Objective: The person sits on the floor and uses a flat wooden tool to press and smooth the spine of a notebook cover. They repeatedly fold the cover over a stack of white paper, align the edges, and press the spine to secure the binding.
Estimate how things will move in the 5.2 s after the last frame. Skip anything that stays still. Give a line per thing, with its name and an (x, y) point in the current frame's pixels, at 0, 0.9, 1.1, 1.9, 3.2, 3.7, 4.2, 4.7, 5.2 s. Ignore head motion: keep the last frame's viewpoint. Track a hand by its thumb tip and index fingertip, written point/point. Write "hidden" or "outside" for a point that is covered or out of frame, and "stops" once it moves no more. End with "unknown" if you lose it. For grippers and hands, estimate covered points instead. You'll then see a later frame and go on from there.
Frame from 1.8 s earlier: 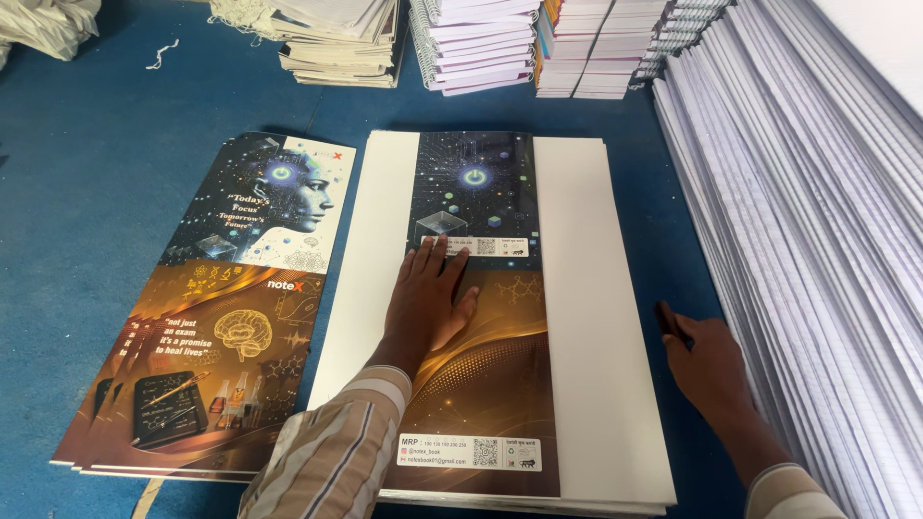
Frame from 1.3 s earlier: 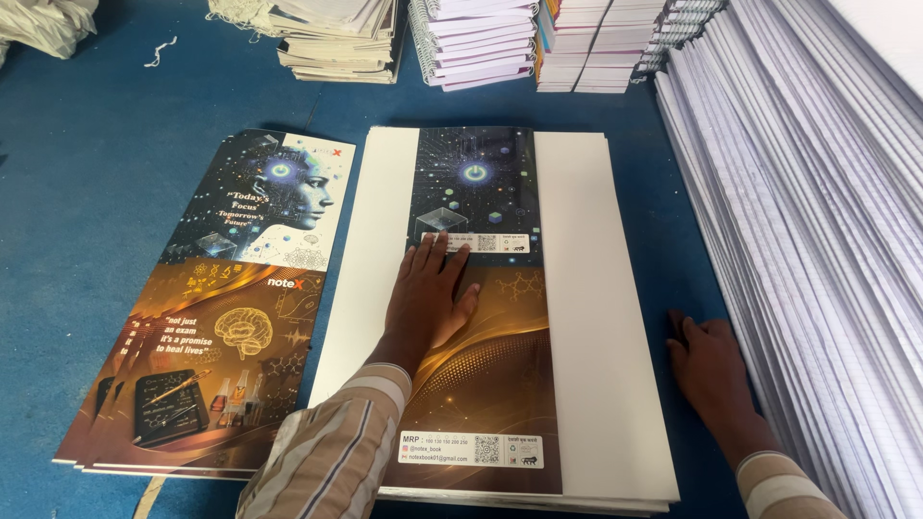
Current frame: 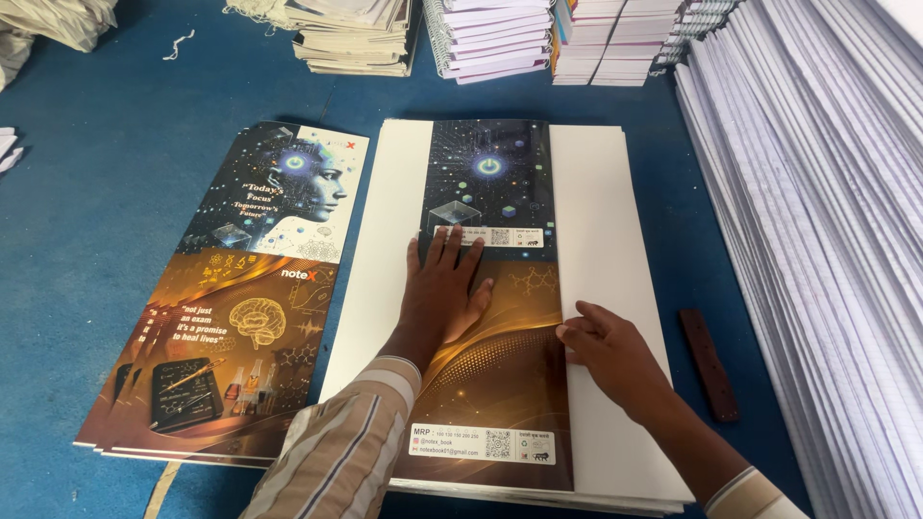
folded printed notebook cover: (487, 288) (488, 289) (488, 288) (484, 290) (299, 262) (256, 260) (250, 271) (253, 267) (246, 268)
left hand: (487, 282)/(478, 238) (533, 279)/(475, 242) (575, 277)/(484, 247) (560, 272)/(497, 242) (253, 218)/(261, 200) (190, 240)/(198, 228) (179, 267)/(170, 240) (206, 274)/(182, 242) (206, 281)/(194, 259)
right hand: (563, 328)/(578, 307) (559, 346)/(548, 323) (557, 343)/(550, 315) (566, 341)/(561, 314) (570, 339)/(563, 311) stops

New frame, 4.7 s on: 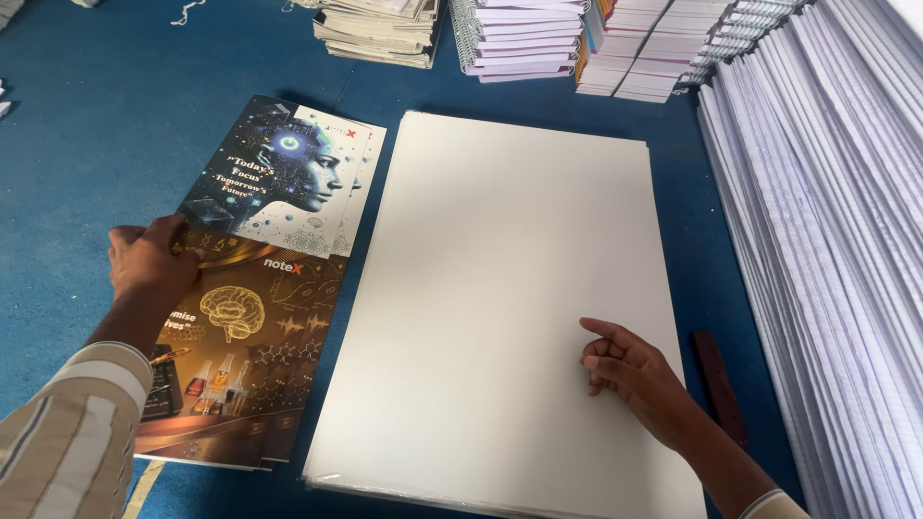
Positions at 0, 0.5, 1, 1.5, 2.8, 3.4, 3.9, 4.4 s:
notebook cover sheet, one side white and one printed: (515, 287) (515, 287) (515, 287) (515, 287) (515, 287) (520, 289) (532, 287) (533, 287)
left hand: (200, 257)/(177, 221) (200, 264)/(189, 239) (226, 261)/(204, 223) (336, 249)/(330, 205) (428, 318)/(405, 272) (429, 318)/(404, 270) (420, 312)/(388, 267) (402, 299)/(376, 264)
right hand: (589, 360)/(582, 327) (592, 361)/(583, 328) (589, 361)/(583, 329) (590, 362)/(584, 330) (651, 335)/(696, 311) (652, 342)/(685, 329) (670, 321)/(684, 313) (677, 324)/(684, 318)

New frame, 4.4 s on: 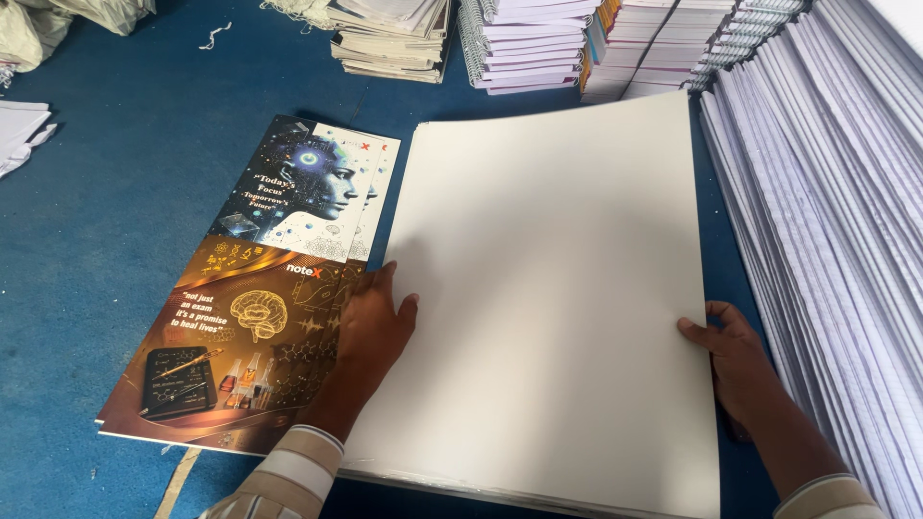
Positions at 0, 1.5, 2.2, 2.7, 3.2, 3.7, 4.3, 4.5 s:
left hand: (413, 298)/(388, 265) (386, 270)/(375, 243) (378, 256)/(375, 227) (384, 281)/(383, 277) (372, 357)/(374, 369) (364, 397)/(374, 403) (367, 396)/(375, 408) (375, 407)/(376, 411)
right hand: (679, 320)/(687, 314) (672, 323)/(673, 294) (671, 321)/(674, 302) (668, 325)/(670, 312) stops

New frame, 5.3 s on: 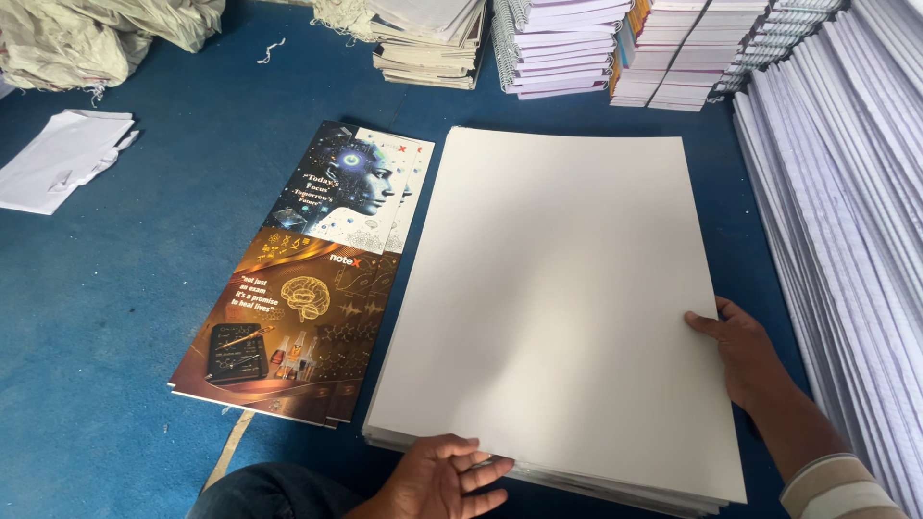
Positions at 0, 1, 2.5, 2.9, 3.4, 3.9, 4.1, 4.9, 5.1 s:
left hand: (470, 442)/(468, 450) (544, 450)/(551, 473) (609, 462)/(610, 457) (626, 471)/(630, 457) (616, 442)/(635, 444) (605, 434)/(633, 437) (606, 436)/(637, 436) (645, 465)/(640, 455) (644, 455)/(648, 462)
right hand: (686, 314)/(689, 305) (686, 314)/(688, 305) (689, 314)/(689, 305) (687, 314)/(690, 306) (690, 314)/(691, 306) (688, 316)/(687, 307) (688, 317)/(682, 316) (677, 364)/(680, 377) (675, 372)/(679, 379)

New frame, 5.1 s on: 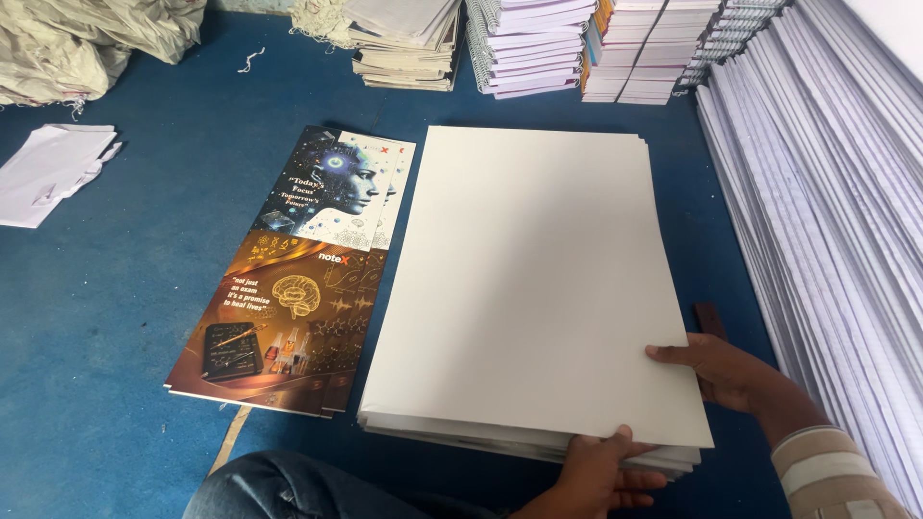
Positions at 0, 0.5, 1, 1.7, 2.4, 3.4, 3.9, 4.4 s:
notebook cover sheet, one side white and one printed: (535, 267) (533, 267) (535, 265) (545, 263) (547, 263) (550, 268) (563, 268) (580, 269)
left hand: (624, 426)/(629, 435) (620, 425)/(638, 443) (616, 420)/(637, 436) (500, 406)/(511, 417) (399, 386)/(402, 388) (396, 339)/(393, 337) (413, 327)/(408, 322) (434, 331)/(424, 319)
right hand: (649, 347)/(655, 356) (649, 347)/(652, 356) (650, 342)/(649, 352) (656, 346)/(658, 352) (655, 347)/(659, 351) (666, 333)/(681, 341) (704, 319)/(709, 319) (729, 306)/(739, 315)

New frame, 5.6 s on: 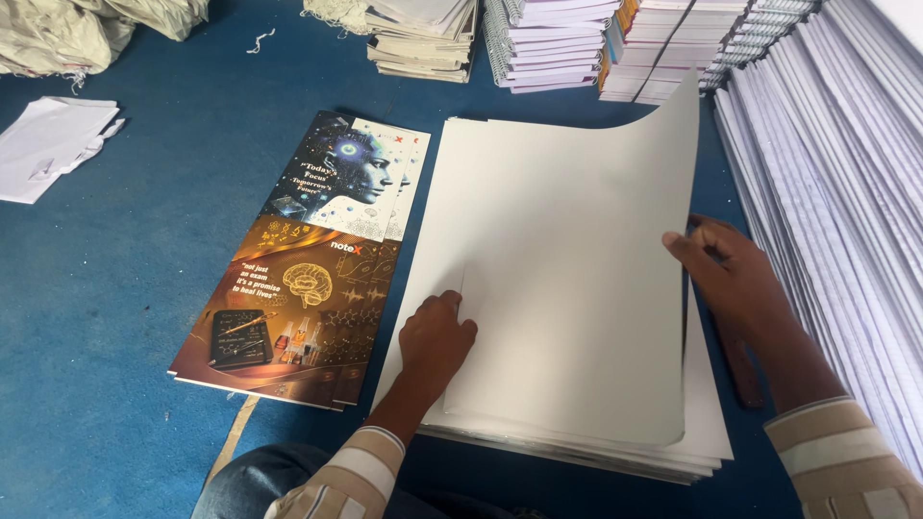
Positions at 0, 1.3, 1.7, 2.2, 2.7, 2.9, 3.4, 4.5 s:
notebook cover sheet, one side white and one printed: (591, 274) (587, 269) (573, 265) (552, 256) (533, 253) (532, 254) stops
left hand: (468, 327)/(454, 302) (457, 330)/(444, 269) (456, 327)/(453, 273) (456, 283)/(456, 274) (462, 271)/(453, 273) (464, 267)/(456, 275) stops
right hand: (670, 240)/(693, 273) (594, 234)/(593, 196) (574, 241)/(594, 196) (543, 247)/(570, 202) (508, 261)/(537, 212) (505, 263)/(535, 214) (500, 267)/(529, 218) (495, 269)/(523, 221)

